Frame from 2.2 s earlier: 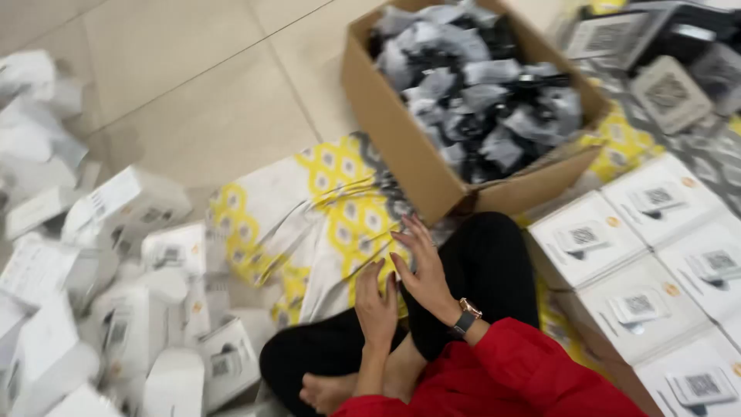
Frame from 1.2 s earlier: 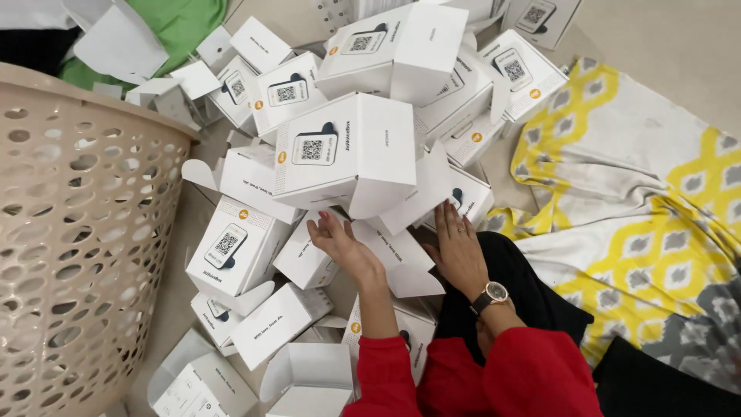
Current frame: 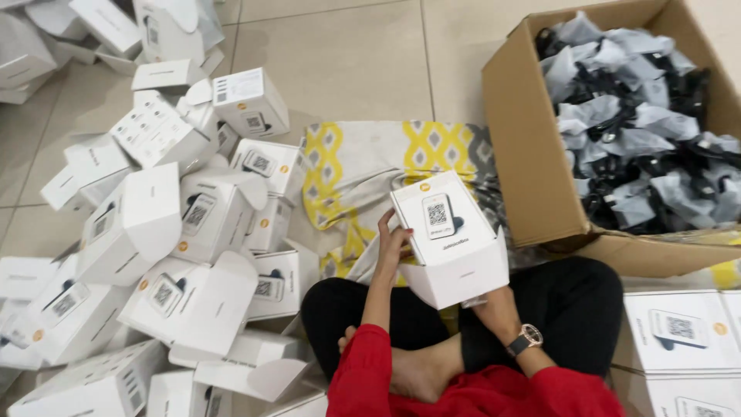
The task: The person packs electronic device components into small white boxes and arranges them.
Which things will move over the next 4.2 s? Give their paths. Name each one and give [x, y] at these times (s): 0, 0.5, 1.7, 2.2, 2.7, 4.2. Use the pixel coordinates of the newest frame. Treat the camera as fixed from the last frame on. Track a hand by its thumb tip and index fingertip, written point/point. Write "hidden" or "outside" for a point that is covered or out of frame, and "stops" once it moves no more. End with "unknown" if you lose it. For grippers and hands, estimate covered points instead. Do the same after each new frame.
white product box with QR code picture: [446, 237] [454, 234] [469, 222] [465, 207] [451, 211] [454, 208]
left hand: [410, 231]/[389, 207] [409, 236]/[402, 221] [412, 239]/[418, 232] [466, 181]/[432, 147] [458, 231]/[443, 194] [457, 225]/[455, 209]
right hand: [469, 295]/[470, 281] [448, 292]/[446, 277] [436, 262]/[443, 245] [434, 263]/[453, 229] [435, 273]/[447, 255] [441, 265]/[447, 253]

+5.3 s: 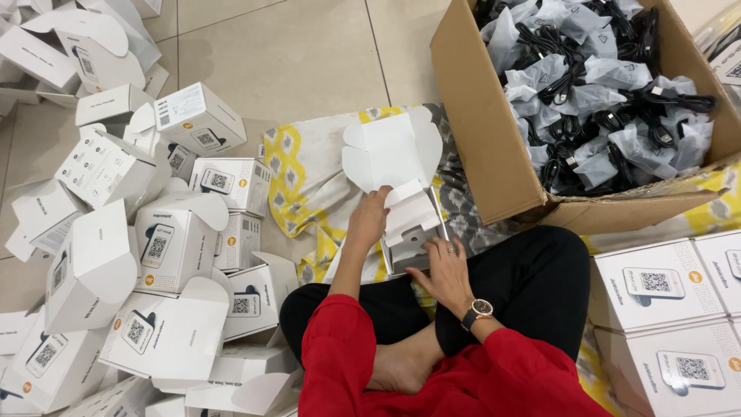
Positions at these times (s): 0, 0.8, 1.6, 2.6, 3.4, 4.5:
small component in translucent plastic bag: hidden hidden hidden [594, 145] [584, 148] [436, 216]
left hand: [386, 210]/[388, 189] [396, 218]/[398, 201] [421, 256]/[417, 249] [567, 181]/[536, 187] [567, 176]/[557, 172] [409, 254]/[396, 236]
right hand: [409, 270]/[426, 246] [414, 258]/[438, 225] [423, 255]/[445, 219] [590, 159]/[597, 140] [573, 173]/[593, 162] [441, 226]/[447, 208]

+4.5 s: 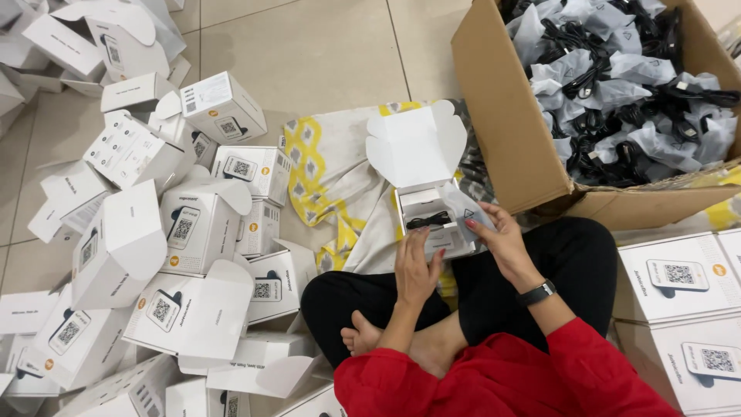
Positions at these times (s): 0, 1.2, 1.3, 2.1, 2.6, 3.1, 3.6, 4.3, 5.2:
small component in translucent plastic bag: [465, 211] [439, 252] [439, 254] [448, 242] [445, 226] [432, 222] [449, 225] [448, 224] [432, 228]
left hand: [439, 249]/[426, 229] [411, 235]/[413, 235] [410, 235]/[412, 235] [416, 240]/[418, 247] [457, 259]/[435, 242] [439, 252]/[433, 243] [440, 254]/[430, 249] [430, 249]/[423, 245] [435, 256]/[419, 229]
right hand: [472, 221]/[477, 203] [447, 264]/[446, 258] [448, 268]/[448, 264] [461, 260]/[457, 252] [459, 238]/[454, 241] [442, 241]/[440, 250] [455, 226]/[446, 230] [443, 240]/[437, 237] [440, 252]/[440, 240]

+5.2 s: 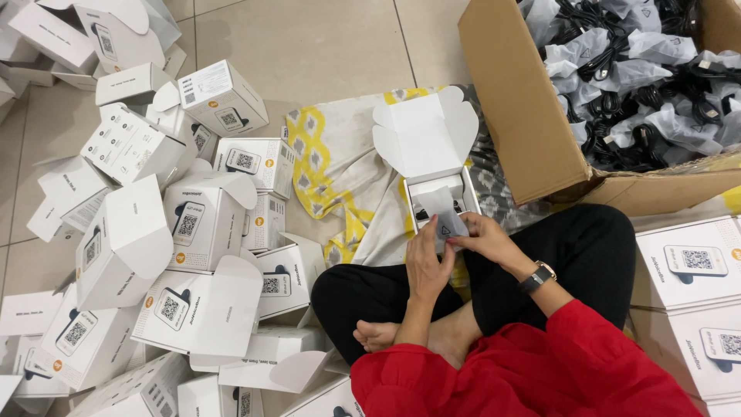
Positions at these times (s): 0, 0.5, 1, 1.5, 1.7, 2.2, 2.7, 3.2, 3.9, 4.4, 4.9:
white product box with QR code picture: [438, 192] [438, 192] [438, 199] [438, 201] [439, 199] [436, 197] [435, 196] [439, 197] [437, 211] [439, 207] [439, 204]
small component in translucent plastic bag: [443, 215] [442, 231] [397, 207] [439, 209] [438, 209] [437, 206] [438, 205] [441, 204] hidden hidden hidden
left hand: [447, 244]/[431, 216] [451, 247]/[428, 220] [409, 214]/[400, 203] [445, 214]/[431, 210] [444, 219]/[431, 199] [435, 219]/[431, 195] [437, 215]/[427, 193] [445, 221]/[437, 209] [430, 204]/[426, 206] [433, 202]/[426, 193] [439, 231]/[445, 206]
right hand: [452, 240]/[452, 227] [450, 252]/[452, 228] [450, 239]/[460, 208] [447, 240]/[462, 220] [450, 238]/[458, 216] [454, 234]/[458, 217] [456, 233]/[459, 216] [459, 236]/[463, 206] [459, 240]/[476, 203] [459, 240]/[472, 206] [469, 243]/[480, 205]

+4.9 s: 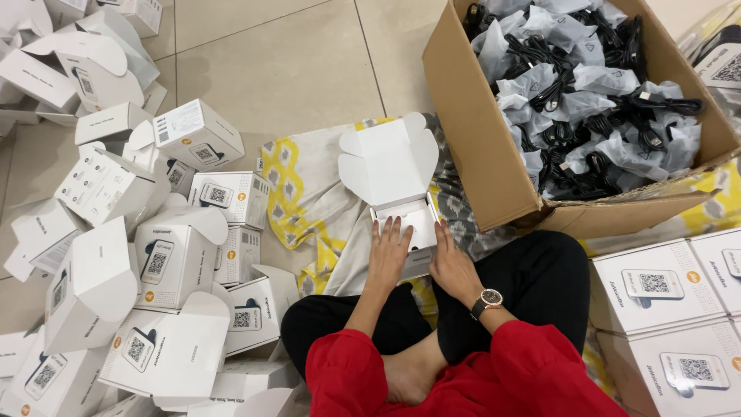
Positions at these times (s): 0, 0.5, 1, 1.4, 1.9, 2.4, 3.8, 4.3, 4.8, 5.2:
left hand: [407, 251]/[411, 226] [409, 246]/[394, 220] [399, 245]/[384, 220] [403, 254]/[383, 222] [403, 253]/[390, 213] [404, 251]/[389, 216] [408, 239]/[405, 234] [377, 190]/[351, 180] [408, 261]/[400, 249] [416, 259]/[397, 243]
right hand: [436, 260]/[443, 223] [434, 258]/[448, 219] [433, 256]/[444, 223] [436, 251]/[443, 228] [434, 255]/[439, 222] [433, 254]/[443, 217] [434, 251]/[435, 218] [434, 247]/[434, 214] [452, 234]/[477, 203] [444, 246]/[449, 231]

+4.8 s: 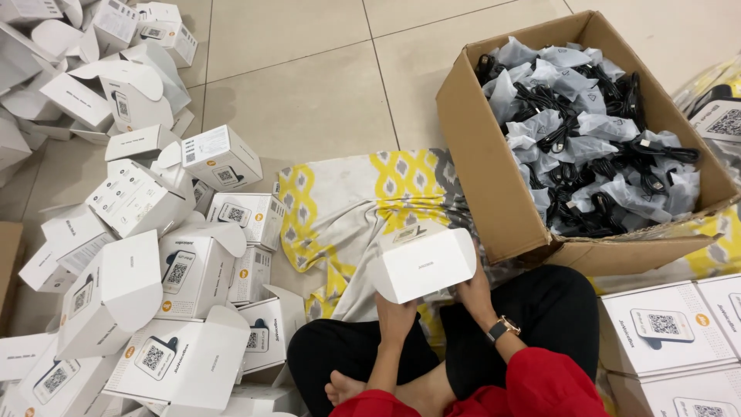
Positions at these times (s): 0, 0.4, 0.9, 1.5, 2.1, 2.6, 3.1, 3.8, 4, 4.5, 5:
white product box with QR code picture: [424, 261] [421, 260] [416, 270] [417, 254] [404, 258] [406, 259] [405, 254] [406, 244] stops
left hand: [413, 293]/[406, 281] [423, 291]/[404, 274] [411, 303]/[405, 295] [427, 349]/[409, 312] [410, 284]/[374, 267] [409, 285]/[393, 286] [421, 295]/[383, 281] [419, 294]/[372, 277] [417, 293]/[375, 278] [417, 292]/[378, 273] [413, 289]/[379, 270]
right hand: [457, 269]/[481, 241] [448, 280]/[453, 266] [449, 285]/[448, 283] [457, 375]/[432, 335] [427, 270]/[438, 260] [427, 272]/[443, 265] [428, 272]/[444, 261] [431, 286]/[460, 243] [431, 284]/[455, 245] [428, 282]/[447, 248] [430, 279]/[444, 247]

